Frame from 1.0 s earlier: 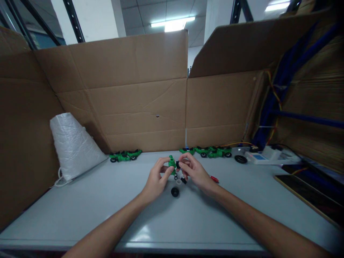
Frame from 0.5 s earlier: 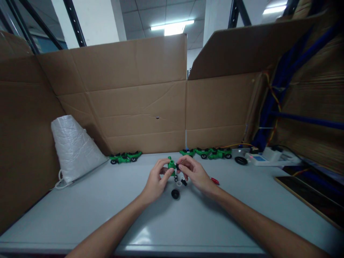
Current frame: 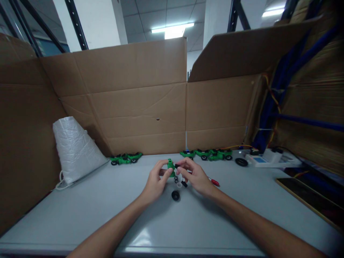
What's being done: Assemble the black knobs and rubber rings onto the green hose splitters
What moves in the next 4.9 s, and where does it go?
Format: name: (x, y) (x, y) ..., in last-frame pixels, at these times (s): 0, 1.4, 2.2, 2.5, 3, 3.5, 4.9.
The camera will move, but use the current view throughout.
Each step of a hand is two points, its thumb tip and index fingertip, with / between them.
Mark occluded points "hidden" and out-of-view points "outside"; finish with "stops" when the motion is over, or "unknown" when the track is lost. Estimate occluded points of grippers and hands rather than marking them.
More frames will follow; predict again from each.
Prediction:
small black knob: (177, 167) (177, 173) (177, 173) (177, 173) (178, 171) (178, 174) (167, 161)
left hand: (172, 170)/(173, 164) (174, 173)/(177, 174) (174, 174)/(176, 180) (174, 175)/(176, 180) (174, 171)/(177, 172) (175, 177)/(178, 175) (166, 161)/(167, 165)
right hand: (177, 169)/(177, 167) (177, 171)/(181, 173) (176, 173)/(181, 176) (176, 173)/(181, 175) (179, 170)/(183, 178) (176, 170)/(180, 181) (184, 165)/(182, 168)

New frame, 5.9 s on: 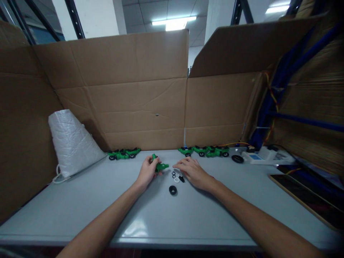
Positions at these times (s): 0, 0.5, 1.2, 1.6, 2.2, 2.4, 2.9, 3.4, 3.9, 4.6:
green plastic body: (160, 166) (161, 169) (165, 178) (165, 177) (164, 179) (164, 180) (168, 179) (170, 181) (169, 185) (169, 185)
left hand: (161, 157)/(158, 159) (164, 161)/(162, 162) (164, 167)/(162, 169) (163, 168)/(162, 166) (158, 168)/(164, 166) (158, 174)/(164, 172) (164, 177)/(163, 175) (167, 183)/(162, 180) (170, 185)/(163, 181) (170, 185)/(164, 180)
right hand: (182, 171)/(173, 169) (180, 172)/(174, 174) (182, 171)/(179, 175) (182, 172)/(180, 176) (183, 172)/(183, 176) (184, 172)/(184, 177) (179, 167)/(178, 170) (170, 173)/(170, 177) (167, 177)/(167, 181) (168, 177)/(166, 181)

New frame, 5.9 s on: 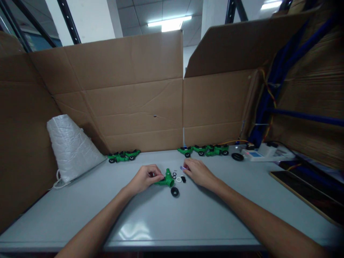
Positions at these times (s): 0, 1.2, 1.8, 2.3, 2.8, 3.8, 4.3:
purple-handled screwdriver: (182, 168) (163, 153) (162, 160) (161, 159) (161, 160) (158, 163) (157, 162)
right hand: (184, 169)/(185, 169) (164, 155)/(163, 150) (163, 162)/(161, 156) (162, 162)/(161, 156) (161, 163)/(160, 158) (159, 167)/(157, 161) (159, 167)/(157, 161)

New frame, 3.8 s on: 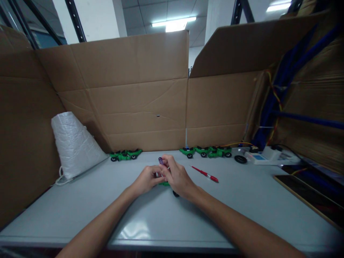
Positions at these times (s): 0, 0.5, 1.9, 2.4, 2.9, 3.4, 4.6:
right hand: (162, 166)/(160, 160) (162, 166)/(160, 161) (163, 159)/(163, 160) (163, 160)/(162, 161) (163, 159)/(165, 159) (162, 160)/(165, 159) (164, 157)/(162, 158)

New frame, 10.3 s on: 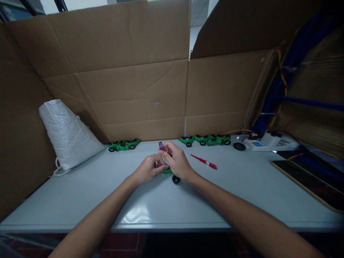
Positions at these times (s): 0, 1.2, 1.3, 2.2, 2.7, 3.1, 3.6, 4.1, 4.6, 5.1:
right hand: (160, 151)/(161, 152) (163, 150)/(163, 139) (164, 149)/(161, 141) (160, 153)/(158, 151) (161, 152)/(159, 143) (163, 146)/(159, 149) (160, 149)/(159, 155) (159, 150)/(159, 155) (156, 152)/(162, 154) (156, 153)/(166, 155)

